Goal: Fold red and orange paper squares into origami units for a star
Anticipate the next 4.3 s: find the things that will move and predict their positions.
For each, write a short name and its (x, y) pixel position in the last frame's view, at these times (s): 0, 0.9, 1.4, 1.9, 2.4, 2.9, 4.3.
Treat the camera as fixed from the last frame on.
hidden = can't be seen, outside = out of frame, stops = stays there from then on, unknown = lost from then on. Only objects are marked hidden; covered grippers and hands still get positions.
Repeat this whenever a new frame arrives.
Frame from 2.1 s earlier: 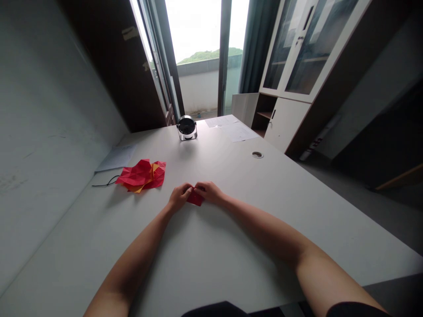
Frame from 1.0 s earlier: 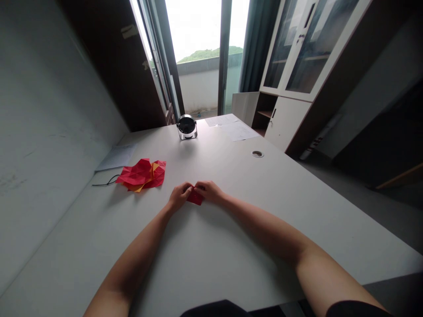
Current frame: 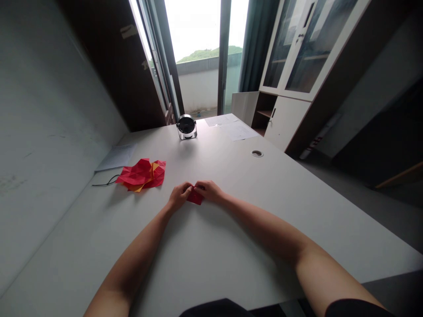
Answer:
small folded red paper: (195, 196) (195, 195) (193, 192) (193, 191) (194, 186) (195, 190) (191, 185)

